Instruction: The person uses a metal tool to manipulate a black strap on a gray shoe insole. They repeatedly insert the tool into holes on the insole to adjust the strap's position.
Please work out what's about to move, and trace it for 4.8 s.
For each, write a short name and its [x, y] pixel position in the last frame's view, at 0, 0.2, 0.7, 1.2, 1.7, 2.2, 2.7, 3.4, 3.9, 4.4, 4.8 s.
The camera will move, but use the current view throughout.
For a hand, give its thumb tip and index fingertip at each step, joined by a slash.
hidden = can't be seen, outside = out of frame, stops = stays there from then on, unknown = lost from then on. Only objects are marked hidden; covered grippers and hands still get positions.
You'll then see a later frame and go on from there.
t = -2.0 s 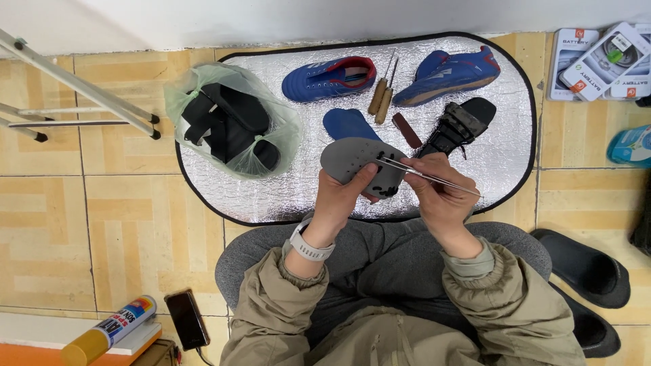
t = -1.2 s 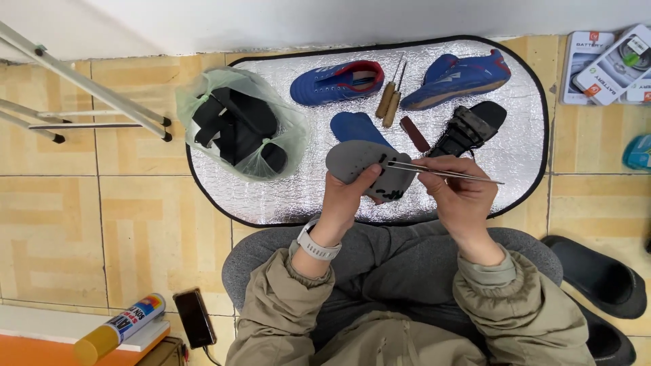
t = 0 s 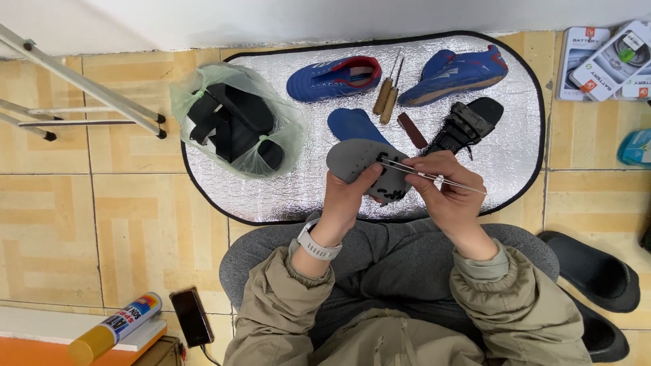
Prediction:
metal tweezers: [433, 177] [441, 172] [434, 179] [444, 171] [442, 171] [445, 168] [444, 168] [441, 164] [427, 170] [483, 140] [526, 123]
left hand: [373, 163]/[378, 157] [379, 166]/[384, 158] [374, 165]/[380, 157] [374, 162]/[379, 158] [378, 164]/[382, 157] [374, 162]/[380, 158] [373, 159]/[379, 155] [370, 158]/[371, 158] [375, 161]/[375, 158] [380, 164]/[381, 158] [390, 177]/[385, 167]
right hand: [403, 175]/[413, 168] [416, 173]/[425, 168] [405, 175]/[416, 168] [416, 171]/[427, 166] [410, 172]/[418, 168] [415, 171]/[425, 164] [414, 175]/[424, 166] [411, 163]/[421, 158] [398, 166]/[407, 161] [479, 137]/[481, 133] [504, 115]/[513, 114]

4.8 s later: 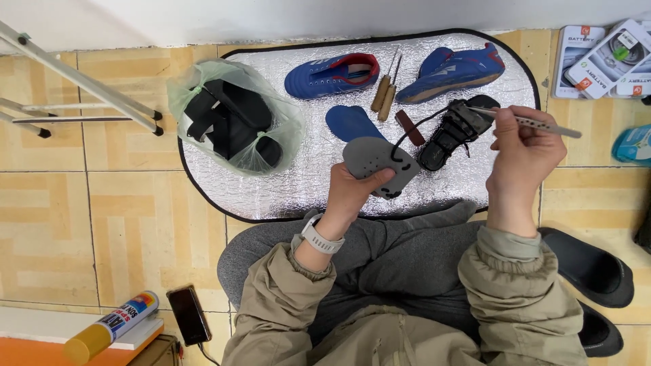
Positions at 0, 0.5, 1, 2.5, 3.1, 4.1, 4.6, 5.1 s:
gray insole laced with black strap: [380, 165] [378, 163] [384, 182] [378, 186] [385, 174] [369, 164] stops
metal tweezers: [525, 121] [538, 128] [471, 181] [453, 202] [467, 184] [476, 179] [450, 180] [440, 174]
left hand: [389, 175]/[384, 165] [387, 181]/[390, 174] [394, 192]/[391, 188] [368, 175]/[390, 179] [389, 177]/[383, 166] [383, 178]/[374, 158] [378, 176]/[367, 157] [377, 168]/[370, 162]
right hand: [503, 113]/[512, 112] [520, 123]/[532, 120] [437, 194]/[446, 180] [424, 196]/[425, 202] [434, 174]/[443, 177] [443, 184]/[454, 179] [424, 185]/[432, 177] [413, 174]/[419, 171]

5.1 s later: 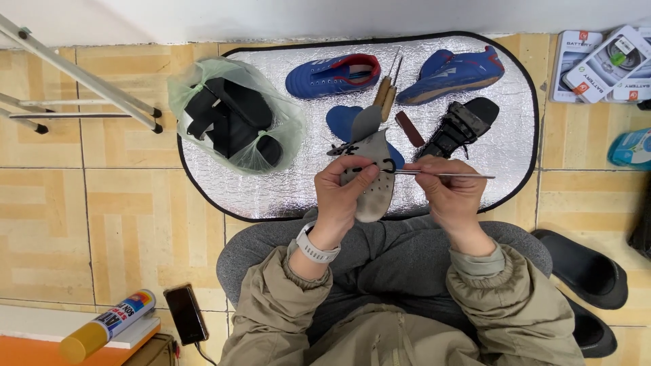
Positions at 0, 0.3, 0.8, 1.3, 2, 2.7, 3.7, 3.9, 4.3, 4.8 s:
metal tweezers: [442, 174] [435, 166] [435, 168] [438, 180] [442, 181] [461, 174] [452, 179] [448, 187] [438, 186] [465, 164]
left hand: [380, 168]/[372, 162] [382, 166]/[372, 165] [381, 165]/[371, 169] [370, 159]/[361, 161] [379, 163]/[371, 164] stops
right hand: [416, 174]/[422, 171] [425, 164]/[429, 163] [429, 166]/[432, 165] [416, 183]/[425, 178] [412, 181]/[420, 179] [433, 178]/[444, 172] [426, 185]/[435, 180] [418, 190]/[427, 186] [411, 188]/[416, 189] [451, 166]/[457, 162]

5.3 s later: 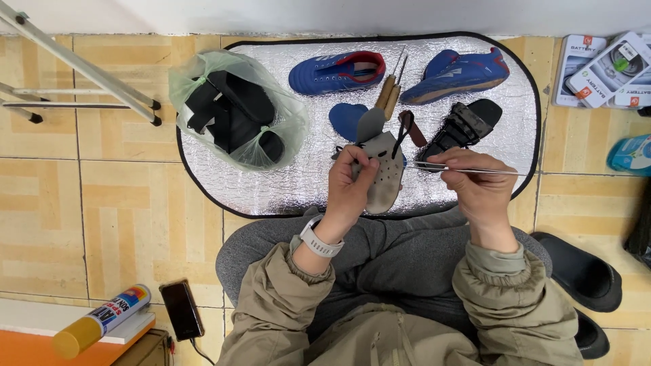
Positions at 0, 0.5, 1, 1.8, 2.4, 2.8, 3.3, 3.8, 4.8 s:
gray insole laced with black strap: [381, 162] [370, 153] stops
metal tweezers: [468, 170] [455, 174] [447, 177] [458, 173] [450, 180] [457, 175] [447, 179] [454, 169] [443, 168]
left hand: [376, 161]/[370, 169] [382, 165]/[365, 173] [385, 168]/[368, 178] [381, 165]/[365, 175] [385, 170]/[373, 182] stops
right hand: [443, 173]/[451, 168] [429, 178]/[436, 172] [427, 178]/[434, 174] [433, 178]/[443, 170] [429, 184]/[436, 180] [434, 182]/[442, 174] [420, 186]/[428, 178] [440, 171]/[444, 167] [429, 172]/[430, 165]

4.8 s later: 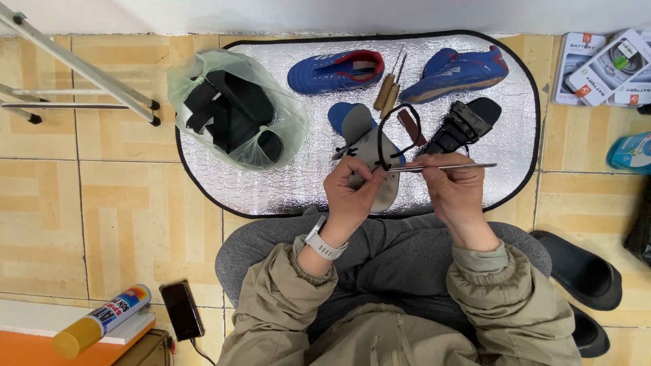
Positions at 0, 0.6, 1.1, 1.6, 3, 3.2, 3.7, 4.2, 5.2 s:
gray insole laced with black strap: [372, 153] [377, 168] [384, 168] [378, 169] [367, 172] [366, 171] [369, 172] [374, 170] [366, 168]
metal tweezers: [442, 168] [485, 149] [439, 163] [445, 166] [450, 170] [448, 167] [443, 161] [441, 159] [437, 196]
left hand: [382, 168]/[369, 179] [385, 166]/[376, 152] [327, 148]/[387, 151] [385, 178]/[389, 160] [371, 169]/[375, 160] [375, 169]/[378, 157] [377, 169]/[382, 157] [382, 170]/[386, 158] [374, 171]/[369, 154]
right hand: [429, 171]/[430, 165] [475, 153]/[467, 150] [420, 178]/[418, 177] [428, 177]/[420, 174] [441, 171]/[430, 166] [444, 166]/[430, 161] [442, 158]/[427, 155] [440, 155]/[425, 156] [416, 188]/[413, 184]

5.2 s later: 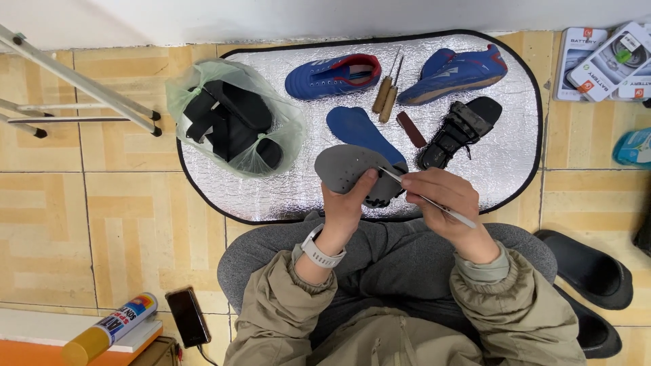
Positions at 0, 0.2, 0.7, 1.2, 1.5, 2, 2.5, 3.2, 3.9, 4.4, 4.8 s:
metal tweezers: [427, 197] [421, 210] [427, 199] [432, 201] [428, 200] [447, 202] [461, 185] [446, 193] [445, 188] [439, 190] [440, 183]
left hand: [367, 174]/[362, 157] [373, 174]/[368, 156] [369, 172]/[364, 154] [365, 170]/[362, 154] [367, 173]/[365, 158] [364, 171]/[369, 159] [370, 173]/[369, 160] [379, 176]/[379, 159] [380, 181]/[383, 164] [376, 181]/[377, 168] [376, 172]/[373, 162]
right hand: [406, 191]/[403, 186] [405, 195]/[393, 198] [407, 193]/[403, 186] [415, 200]/[409, 189] [409, 199]/[404, 187] [432, 203]/[420, 189] [454, 187]/[438, 176] [433, 192]/[420, 184] [437, 191]/[423, 181] [424, 185]/[412, 178] [424, 178]/[410, 174]

